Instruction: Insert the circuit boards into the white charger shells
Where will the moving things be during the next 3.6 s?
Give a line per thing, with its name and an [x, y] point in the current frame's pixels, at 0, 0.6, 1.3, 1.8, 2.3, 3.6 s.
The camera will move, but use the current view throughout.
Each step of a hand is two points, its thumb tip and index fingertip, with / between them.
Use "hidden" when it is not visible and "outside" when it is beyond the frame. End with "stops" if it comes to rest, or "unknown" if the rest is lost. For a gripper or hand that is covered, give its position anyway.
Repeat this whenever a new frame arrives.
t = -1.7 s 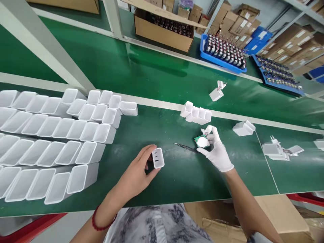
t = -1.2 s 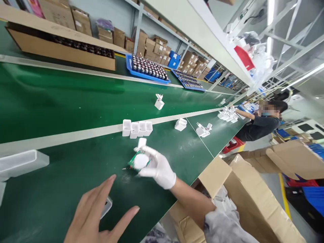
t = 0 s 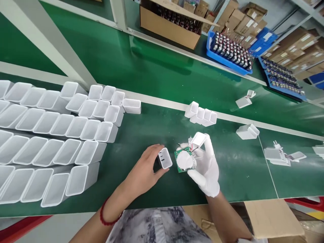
white charger shell: [165, 159] [158, 163] [166, 166] [168, 168] [169, 168] [167, 162]
green circuit board with plug cap: [184, 159] [179, 157] [174, 168] [172, 168] [172, 164] [170, 158]
left hand: [163, 167]/[165, 147] [156, 182]/[154, 147] [168, 169]/[170, 152] [168, 170]/[171, 154] [169, 170]/[170, 154] [168, 163]/[170, 148]
right hand: [190, 171]/[202, 131] [183, 167]/[196, 131] [176, 180]/[181, 151] [173, 179]/[174, 157] [170, 173]/[168, 146] [170, 162]/[165, 146]

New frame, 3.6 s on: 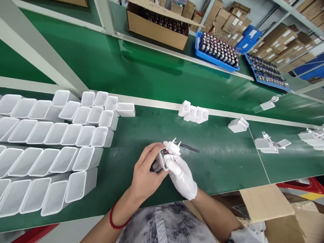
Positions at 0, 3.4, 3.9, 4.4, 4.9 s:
white charger shell: [163, 160] [260, 100] stops
green circuit board with plug cap: [166, 156] [263, 95] stops
white charger with loose plug cap: [263, 144] [244, 147] [215, 155] [190, 152] [164, 142]
white charger with loose plug cap: [272, 149] [268, 144] [245, 144] [211, 145] [212, 141]
left hand: [164, 161]/[165, 147] [228, 161]/[220, 140] [214, 155]/[195, 134] [190, 151]/[178, 132] [154, 137]/[173, 131]
right hand: [166, 159]/[160, 145] [229, 146]/[248, 134] unknown

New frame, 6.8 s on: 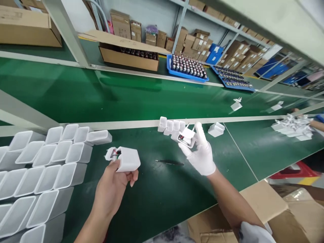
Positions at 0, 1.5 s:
white charger with loose plug cap: [127, 159] [136, 154]
white charger with loose plug cap: [186, 138] [186, 102]
left hand: [125, 159]/[131, 155] [122, 148]/[138, 143]
right hand: [181, 143]/[196, 119] [134, 160]/[125, 132]

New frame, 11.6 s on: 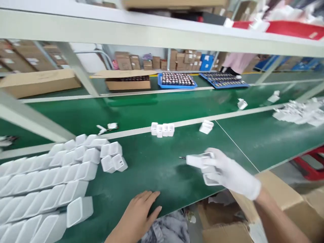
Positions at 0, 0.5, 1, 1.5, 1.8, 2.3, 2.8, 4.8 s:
white charger shell: hidden [131, 158] [126, 155] [129, 153] [135, 155] [142, 169] [137, 171] [135, 174]
green circuit board with plug cap: [112, 126] [112, 126] [112, 126] [127, 119] [141, 138] [145, 155] [135, 160] [129, 168]
left hand: [158, 204]/[162, 193] [120, 201]/[126, 190] [127, 191]/[131, 177] [126, 162]/[130, 155] [134, 159]/[138, 158] [143, 178]/[140, 159] [141, 178]/[138, 163] [141, 179]/[139, 163]

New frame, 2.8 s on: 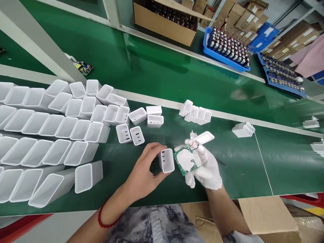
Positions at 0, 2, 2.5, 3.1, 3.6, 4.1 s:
green circuit board with plug cap: [186, 160] [173, 166] [171, 162] [169, 159] stops
right hand: [195, 171]/[187, 142] [175, 180]/[175, 155] unknown

